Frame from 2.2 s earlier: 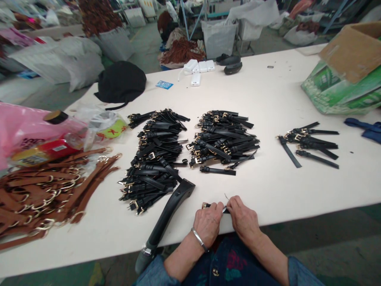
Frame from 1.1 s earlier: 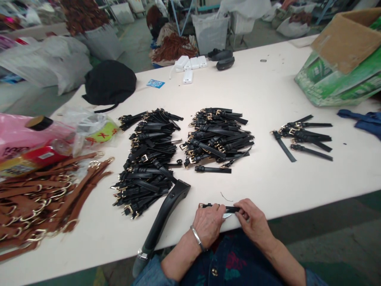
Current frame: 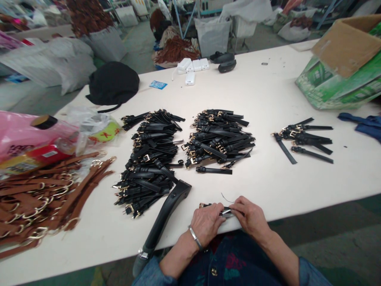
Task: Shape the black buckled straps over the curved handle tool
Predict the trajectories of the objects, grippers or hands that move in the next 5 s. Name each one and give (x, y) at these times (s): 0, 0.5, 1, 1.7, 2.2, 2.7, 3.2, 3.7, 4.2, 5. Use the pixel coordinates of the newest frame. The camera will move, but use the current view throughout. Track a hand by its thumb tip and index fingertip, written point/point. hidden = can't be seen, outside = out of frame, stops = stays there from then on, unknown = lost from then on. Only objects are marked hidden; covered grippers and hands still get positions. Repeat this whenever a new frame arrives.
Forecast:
black curved handle tool: (167, 213) (167, 213) (167, 213) (167, 213) (167, 213) (167, 213) (167, 213) (177, 223) (188, 214) (182, 216)
black strap with gold buckle: (225, 210) (225, 208) (224, 207) (224, 207) (219, 208) (213, 213) (213, 213) (212, 213) (216, 212) (214, 209)
pink thread snips with teal ribbon: (225, 213) (227, 213) (227, 211) (203, 207) (134, 215) (77, 221) (74, 228) stops
left hand: (224, 219)/(223, 215) (224, 217)/(223, 214) (225, 217)/(225, 214) (203, 215)/(203, 205) unknown
right hand: (233, 210)/(229, 210) (234, 207)/(233, 209) (235, 206)/(234, 209) (277, 229)/(282, 236) (238, 211)/(218, 199) (270, 218)/(259, 206) (271, 220)/(265, 211) (217, 214)/(214, 206) (221, 214)/(222, 213) (214, 208)/(213, 201)

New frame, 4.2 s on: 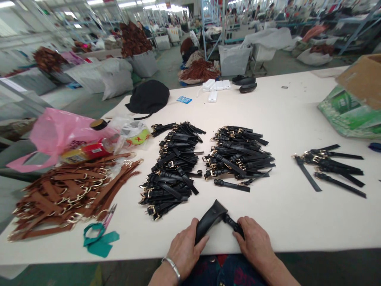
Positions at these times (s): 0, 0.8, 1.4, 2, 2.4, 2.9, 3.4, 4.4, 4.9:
black curved handle tool: (204, 225) (199, 225) (196, 230) (205, 236) (202, 239) (205, 237) (209, 241) (208, 232) (207, 234)
black strap with gold buckle: (236, 227) (235, 223) (243, 233) (244, 229) (244, 230) (245, 229) (246, 229) stops
left hand: (206, 237)/(201, 227) (200, 237)/(196, 232) (197, 248)/(193, 241) (207, 254)/(202, 243) (202, 258)/(197, 242) (204, 253)/(199, 240) (204, 258)/(203, 242) (204, 246)/(202, 234) (201, 248)/(201, 237)
right hand: (238, 231)/(238, 230) (231, 223)/(229, 215) (239, 216)/(230, 229) (237, 228)/(233, 224) (239, 227)/(230, 217) (235, 230)/(230, 222) (237, 230)/(231, 221) stops

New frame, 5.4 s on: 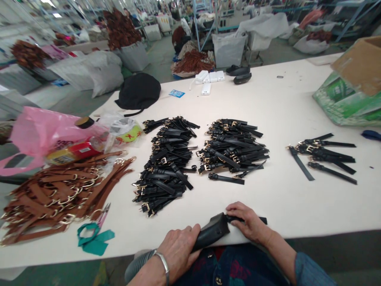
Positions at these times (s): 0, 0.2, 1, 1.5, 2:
left hand: (199, 249)/(200, 237) (202, 249)/(202, 236) (199, 247)/(202, 230) (191, 246)/(193, 233) (197, 247)/(198, 232)

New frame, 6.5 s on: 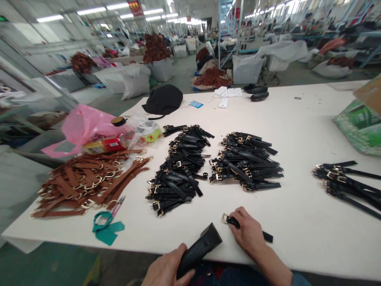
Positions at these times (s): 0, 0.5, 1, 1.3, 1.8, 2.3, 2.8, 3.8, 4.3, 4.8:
black curved handle tool: (198, 249) (211, 247) (205, 248) (205, 246) (213, 239) (214, 236) (213, 235) (214, 235) (216, 237) (218, 237)
black strap with gold buckle: (244, 228) (250, 235) (251, 235) (250, 234) (252, 236) (253, 237) (252, 238) (253, 235) stops
left hand: (188, 273)/(188, 252) (203, 265)/(201, 252) (196, 269)/(195, 255) (197, 266)/(195, 253) (207, 253)/(206, 242) (208, 250)/(206, 240) (206, 250)/(203, 240) (209, 249)/(205, 238) (209, 252)/(207, 240) (211, 249)/(208, 239)
right hand: (233, 224)/(230, 219) (238, 236)/(231, 226) (233, 230)/(233, 231) (230, 228)/(232, 231) (242, 237)/(236, 225) (244, 237)/(239, 228) (245, 240)/(241, 230) (243, 239)/(238, 226) (245, 236)/(240, 227) (246, 236)/(242, 227)

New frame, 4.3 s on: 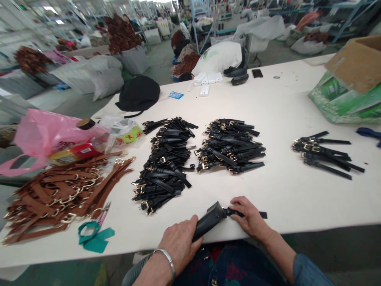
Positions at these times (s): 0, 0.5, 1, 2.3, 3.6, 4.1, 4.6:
black curved handle tool: (205, 223) (207, 222) (207, 221) (207, 223) (202, 221) (201, 217) (218, 218)
left hand: (199, 238)/(197, 228) (201, 235)/(198, 227) (202, 234)/(200, 225) (198, 240)/(199, 227) (196, 234)/(195, 227) (197, 231)/(194, 225) (210, 232)/(209, 221)

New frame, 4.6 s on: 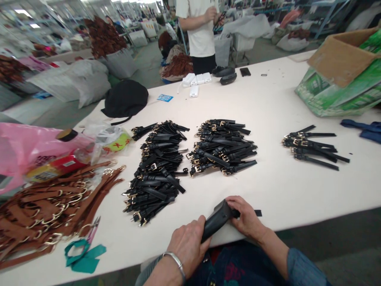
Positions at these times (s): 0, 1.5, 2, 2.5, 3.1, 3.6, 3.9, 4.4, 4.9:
black curved handle tool: (213, 223) (216, 219) (211, 228) (205, 227) (206, 232) (195, 244) (201, 243) (201, 236) (201, 235)
black strap with gold buckle: (239, 214) (243, 214) (240, 214) (238, 214) (237, 214) (218, 214) stops
left hand: (206, 238)/(204, 227) (209, 235)/(206, 220) (201, 244)/(200, 228) (193, 247)/(197, 225) (191, 254)/(197, 233) (181, 275)/(184, 251) (187, 278)/(190, 250) (191, 265)/(191, 243) (191, 260)/(191, 242)
right hand: (232, 217)/(225, 206) (239, 220)/(234, 210) (237, 220)/(234, 210) (237, 220)/(232, 210) (237, 220)/(231, 210) (216, 220)/(211, 217) (215, 220)/(210, 217) (218, 218)/(209, 212) (217, 216)/(209, 211)

